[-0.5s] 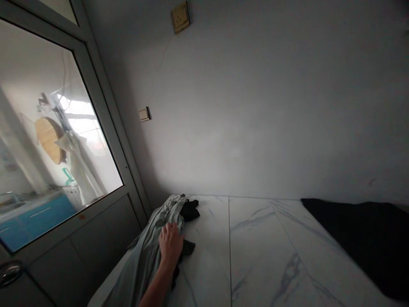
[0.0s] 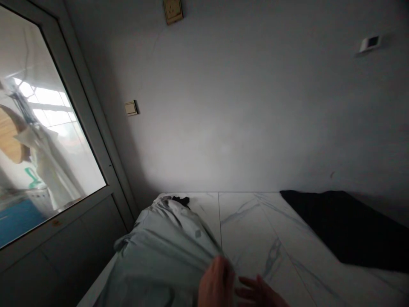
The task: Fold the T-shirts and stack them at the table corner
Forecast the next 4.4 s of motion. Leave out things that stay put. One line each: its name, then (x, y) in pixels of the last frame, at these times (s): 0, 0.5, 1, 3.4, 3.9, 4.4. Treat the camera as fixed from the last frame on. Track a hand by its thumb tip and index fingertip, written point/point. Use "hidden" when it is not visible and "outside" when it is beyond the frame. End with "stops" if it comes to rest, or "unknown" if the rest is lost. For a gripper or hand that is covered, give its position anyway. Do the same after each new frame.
gray-green T-shirt with chest logo: (165, 260) (213, 276) (238, 292) (234, 195) (235, 207) (237, 218)

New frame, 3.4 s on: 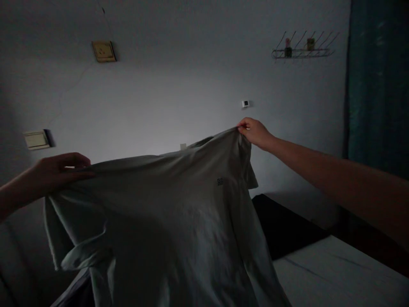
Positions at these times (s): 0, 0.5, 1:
gray-green T-shirt with chest logo: (173, 239) (178, 253) (183, 265)

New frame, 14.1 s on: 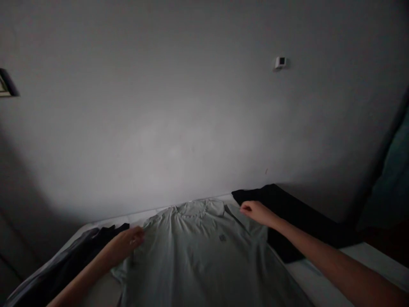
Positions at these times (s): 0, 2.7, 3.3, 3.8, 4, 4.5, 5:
gray-green T-shirt with chest logo: (201, 269) hidden outside (204, 271) (203, 259) (214, 254) (211, 257)

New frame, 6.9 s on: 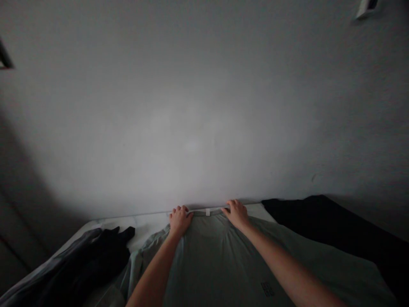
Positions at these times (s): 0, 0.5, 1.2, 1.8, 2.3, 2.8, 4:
gray-green T-shirt with chest logo: (217, 277) outside outside (225, 306) (222, 305) (217, 300) (217, 300)
left hand: (190, 213)/(187, 211) outside/(99, 299) outside (122, 259)/(121, 263) (140, 253)/(145, 249) (173, 243)/(174, 228) (181, 233)/(181, 218)
right hand: (223, 208)/(226, 204) (170, 245)/(165, 240) (153, 253)/(161, 232) (154, 248)/(165, 229) (155, 250)/(164, 229) (224, 232)/(224, 216) (239, 238)/(237, 221)

